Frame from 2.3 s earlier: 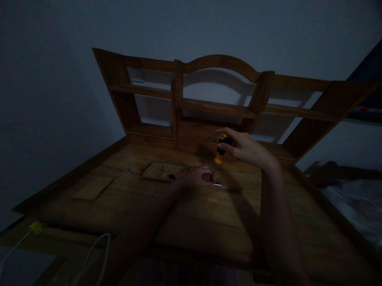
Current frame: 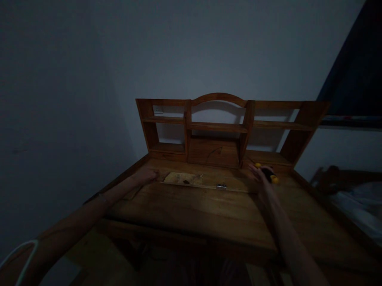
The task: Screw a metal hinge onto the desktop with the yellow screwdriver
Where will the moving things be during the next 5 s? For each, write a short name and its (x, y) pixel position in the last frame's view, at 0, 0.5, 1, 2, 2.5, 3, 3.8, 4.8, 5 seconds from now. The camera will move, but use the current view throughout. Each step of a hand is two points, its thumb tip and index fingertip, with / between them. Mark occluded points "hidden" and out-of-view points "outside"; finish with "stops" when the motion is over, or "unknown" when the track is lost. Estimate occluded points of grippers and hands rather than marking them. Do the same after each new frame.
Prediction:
yellow and black screwdriver: (254, 177) (238, 180) (235, 180) (235, 180) (234, 181) (234, 181) hidden (233, 150) (231, 153)

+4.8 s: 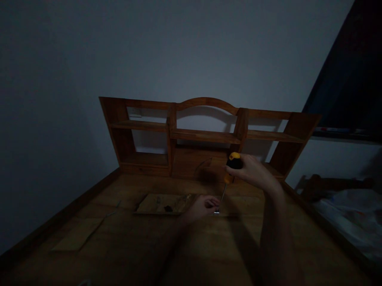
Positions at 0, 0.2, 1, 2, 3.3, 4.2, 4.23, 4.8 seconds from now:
yellow and black screwdriver: (230, 172) (229, 177) (223, 176) (224, 180) stops
right hand: (225, 168)/(233, 168) (223, 173)/(230, 169) (219, 174)/(225, 167) (224, 174)/(220, 164) (220, 170)/(220, 165) (221, 171)/(217, 166) (221, 171)/(217, 165) (227, 174)/(220, 168)

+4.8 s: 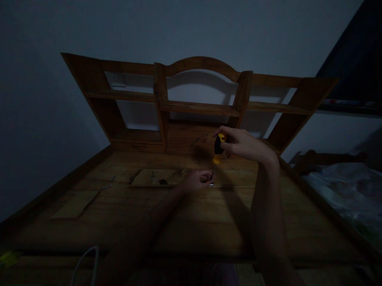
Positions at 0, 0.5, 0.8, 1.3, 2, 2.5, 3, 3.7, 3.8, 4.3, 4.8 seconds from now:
right hand: (222, 145)/(214, 139) (214, 142)/(217, 142) (213, 145)/(211, 141) (220, 146)/(211, 138) (215, 143)/(215, 140) (217, 145)/(212, 139) (217, 145)/(211, 139) (219, 146)/(211, 138) (215, 145)/(213, 140) (216, 145)/(214, 140) (217, 148)/(211, 138)

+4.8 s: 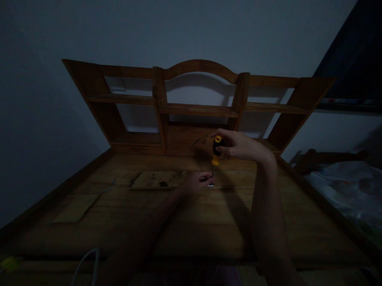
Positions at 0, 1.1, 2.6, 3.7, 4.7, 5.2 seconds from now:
right hand: (217, 149)/(211, 139) (208, 144)/(218, 143) (215, 146)/(216, 141) (220, 148)/(213, 139) (215, 147)/(211, 136) (214, 148)/(208, 135)

